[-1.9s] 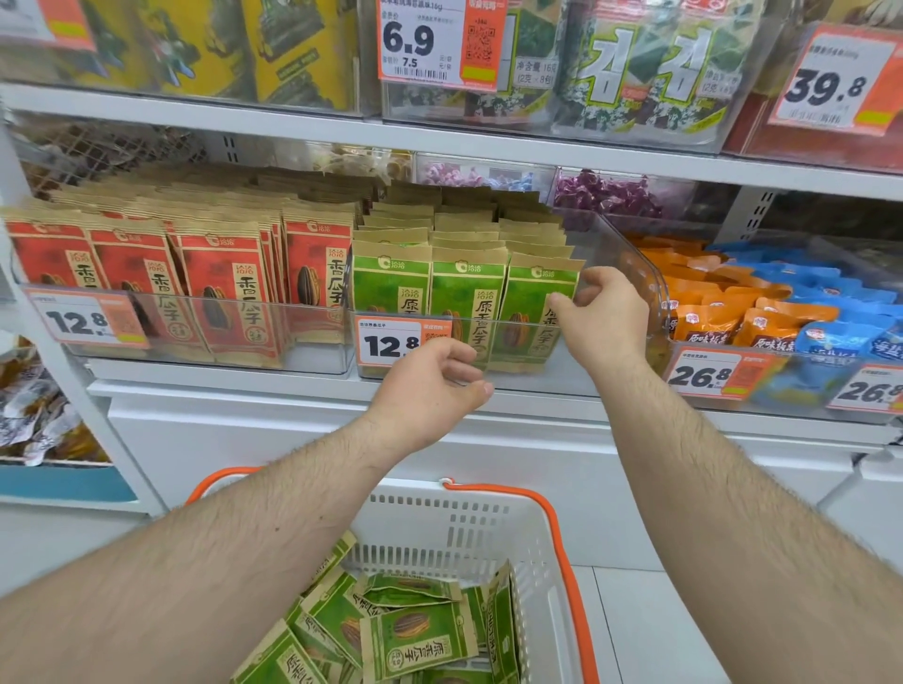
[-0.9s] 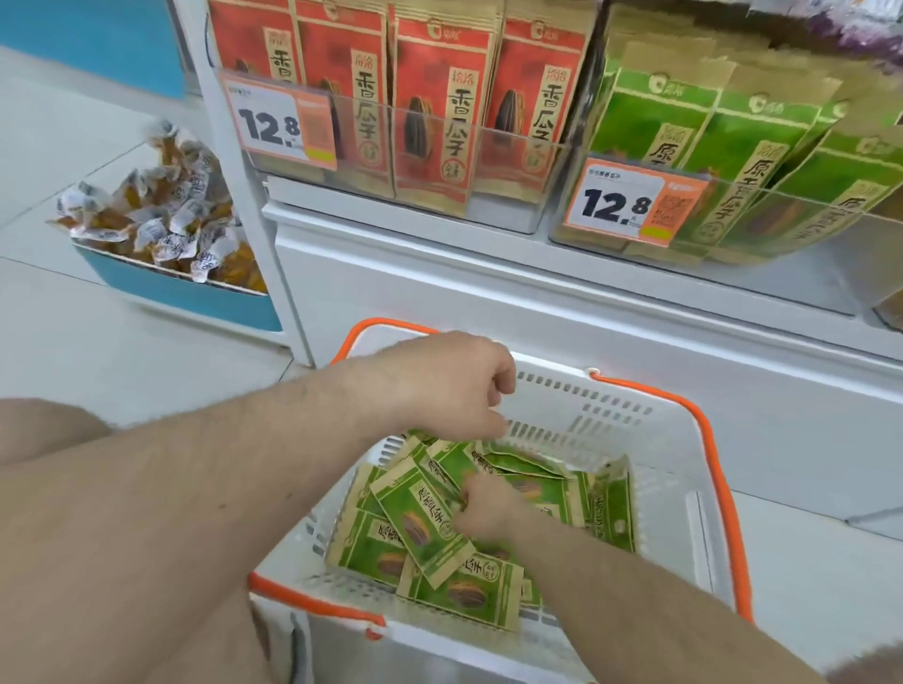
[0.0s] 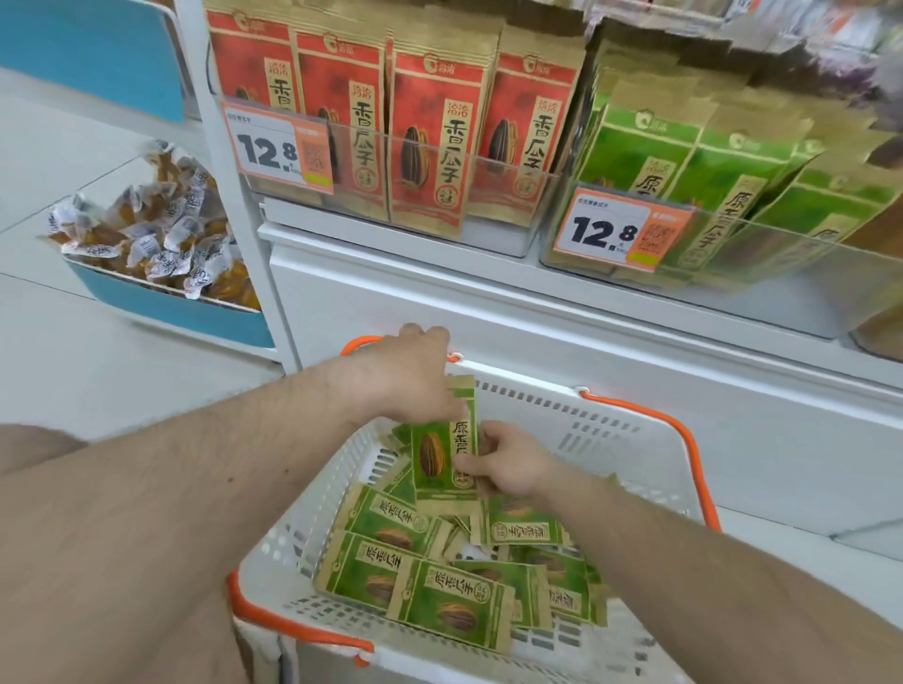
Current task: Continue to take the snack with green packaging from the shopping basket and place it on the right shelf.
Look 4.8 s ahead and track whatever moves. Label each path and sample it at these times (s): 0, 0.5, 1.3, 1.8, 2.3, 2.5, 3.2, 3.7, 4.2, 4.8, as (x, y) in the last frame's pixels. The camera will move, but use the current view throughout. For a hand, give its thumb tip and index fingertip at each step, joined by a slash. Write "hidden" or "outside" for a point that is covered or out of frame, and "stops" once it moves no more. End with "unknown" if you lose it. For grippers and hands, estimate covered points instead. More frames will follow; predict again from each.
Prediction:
green sunflower seed packet: (444, 448) (580, 368) outside (830, 204) (785, 221) (781, 223) (765, 229) stops
green sunflower seed packet: (433, 431) (433, 431) (433, 431) (433, 431) (433, 431) (433, 431) (433, 431) (430, 433) (432, 414) (529, 374)
left hand: (470, 411)/(447, 342) (562, 390)/(564, 358) (788, 250)/(766, 202) (771, 265)/(764, 230) (766, 281)/(757, 248) (759, 288)/(753, 257) (523, 382)/(524, 355) (459, 364)/(453, 341) (447, 361)/(431, 359) (541, 438)/(518, 377)
right hand: (453, 463)/(457, 453) (595, 387)/(591, 378) outside (863, 190)/(864, 166) (841, 184)/(900, 165) (825, 191)/(825, 193) (545, 407)/(535, 404) (452, 434)/(462, 435) (454, 402)/(449, 395) (573, 336)/(571, 351)

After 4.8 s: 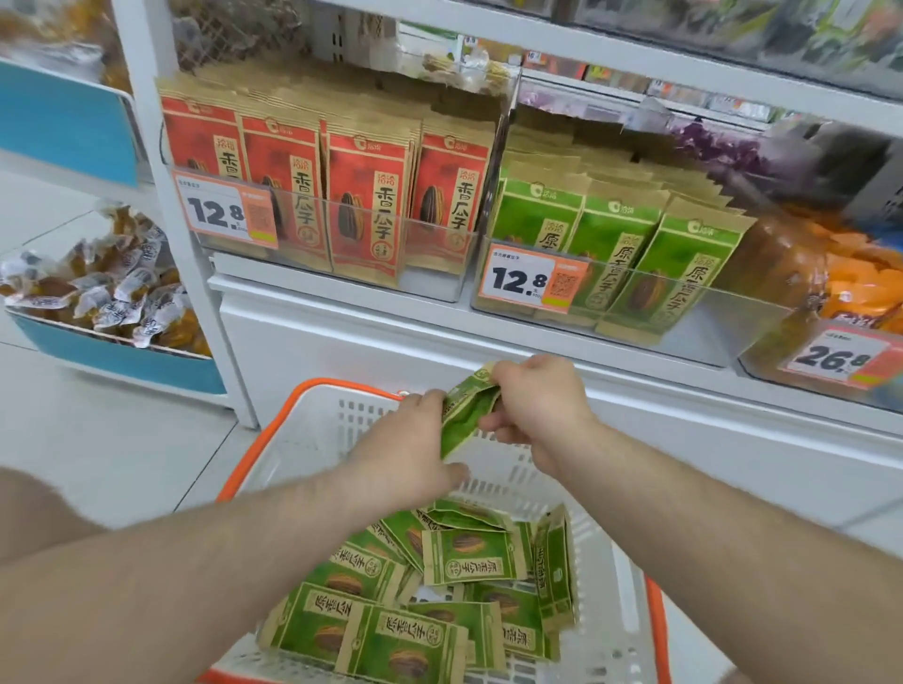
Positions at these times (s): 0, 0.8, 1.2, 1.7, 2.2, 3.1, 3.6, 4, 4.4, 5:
green sunflower seed packet: (467, 409) (605, 348) (824, 267) (852, 195) (814, 165) (572, 151) (571, 144) (597, 142) (629, 141) (868, 198)
left hand: (471, 468)/(451, 412) (594, 390)/(611, 364) (765, 330)/(774, 294) (735, 240)/(740, 176) (772, 190)/(793, 147) (556, 119)/(568, 120) (557, 117)/(558, 107) unknown
right hand: (495, 372)/(494, 385) (645, 330)/(640, 317) (879, 263)/(886, 252) (889, 186)/(887, 180) outside (733, 164)/(688, 184) unknown

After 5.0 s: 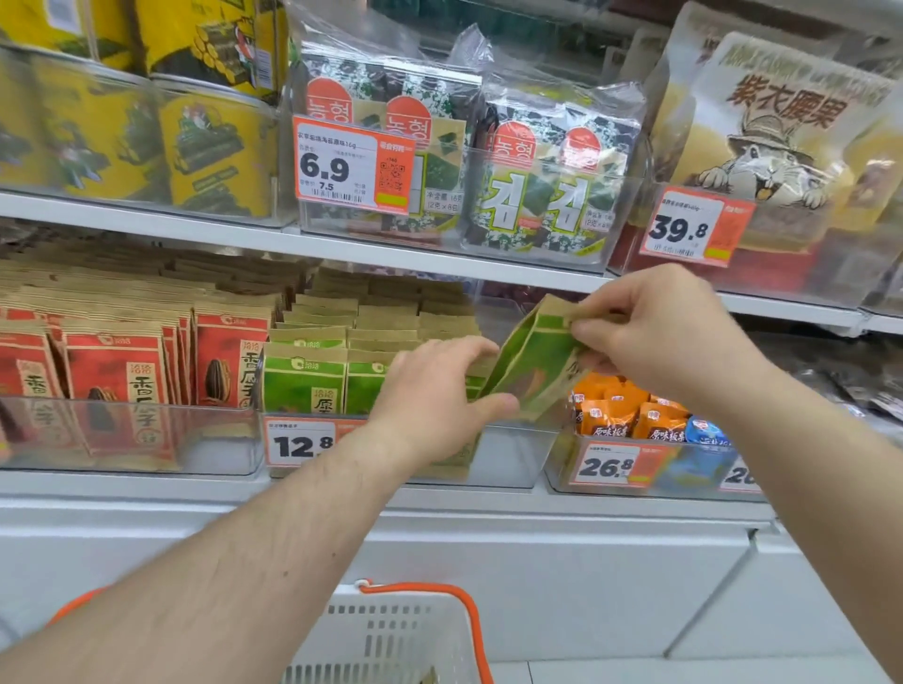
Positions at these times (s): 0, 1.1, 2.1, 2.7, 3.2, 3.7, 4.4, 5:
green sunflower seed packet: (536, 358) (491, 323) (487, 325) (486, 316) stops
green sunflower seed packet: hidden hidden hidden outside outside outside outside (412, 598)
left hand: (516, 389)/(503, 346) (469, 390)/(471, 347) (467, 390)/(471, 350) (439, 442)/(443, 391) (252, 676)/(276, 628) outside/(254, 681) outside (430, 602)/(428, 575)
right hand: (579, 320)/(563, 329) (516, 310)/(515, 299) (504, 307)/(495, 301) (499, 334)/(487, 328) (356, 639)/(348, 651) outside (389, 667)/(387, 667) (427, 519)/(434, 527)

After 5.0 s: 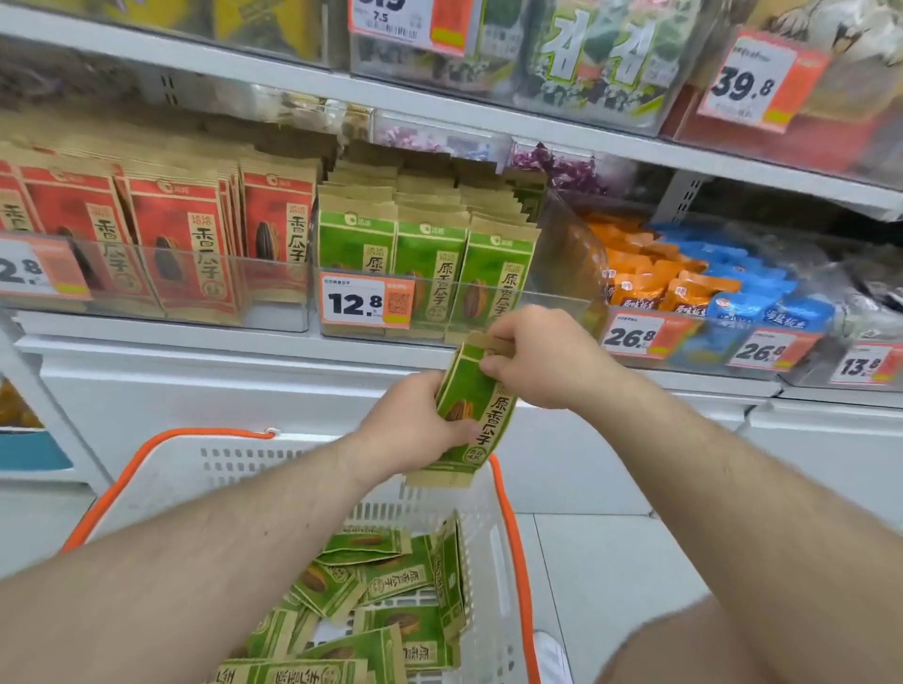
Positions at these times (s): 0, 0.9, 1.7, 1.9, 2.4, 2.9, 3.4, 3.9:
green sunflower seed packet: (467, 413) (601, 215) (528, 199) (523, 200) (528, 203) stops
left hand: (477, 425)/(474, 406) (501, 280)/(513, 198) (503, 279)/(514, 202) (502, 278)/(513, 202) (501, 277)/(513, 203) (501, 278)/(512, 204) (451, 340)/(475, 264) (362, 473)/(377, 428)
right hand: (478, 356)/(484, 363) (657, 186)/(654, 177) (560, 180)/(554, 179) (552, 182)/(549, 182) (540, 250)/(537, 240) (546, 254)/(536, 234) (551, 240)/(540, 242) (432, 494)/(428, 489)

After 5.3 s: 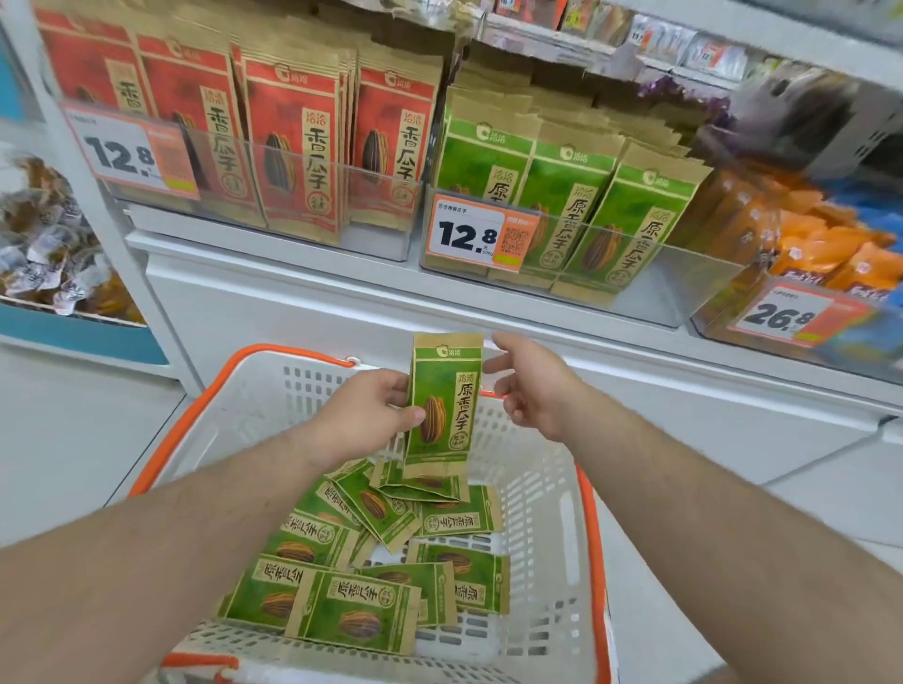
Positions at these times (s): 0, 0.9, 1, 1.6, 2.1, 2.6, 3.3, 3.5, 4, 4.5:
green sunflower seed packet: (443, 403) (829, 207) (846, 170) (696, 141) (661, 142) (675, 148) (698, 133) stops
green sunflower seed packet: (419, 484) (419, 484) (419, 484) (419, 484) (419, 484) (419, 484) (419, 484) (419, 484) (419, 478) (393, 462)
left hand: (423, 415)/(433, 396) (734, 232)/(745, 178) (697, 224)/(728, 149) (639, 241)/(666, 134) (635, 235)/(674, 124) (638, 235)/(676, 123) (509, 312)/(534, 246) (415, 372)/(436, 328) (368, 433)/(376, 409) (361, 464)/(345, 464)
right hand: (493, 338)/(483, 373) outside/(902, 154) outside (725, 131)/(719, 124) (698, 126)/(688, 120) (719, 137)/(700, 92) (591, 247)/(579, 254) (470, 356)/(471, 364) (425, 506)/(426, 471) (427, 478)/(423, 478)

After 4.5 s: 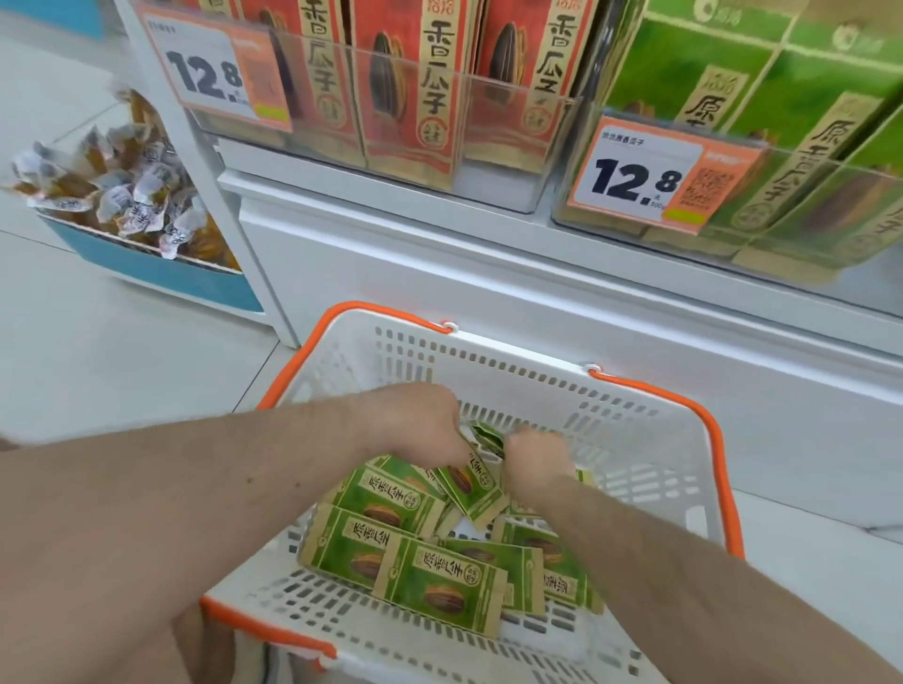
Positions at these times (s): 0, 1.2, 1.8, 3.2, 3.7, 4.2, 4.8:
green sunflower seed packet: (487, 441) (696, 424) outside outside outside outside outside
left hand: (461, 455)/(443, 450) (722, 436)/(743, 410) outside (860, 193)/outside (867, 190)/outside (858, 191)/outside (855, 191)/outside
right hand: (522, 460)/(516, 459) (807, 371)/(778, 289) outside outside outside outside outside

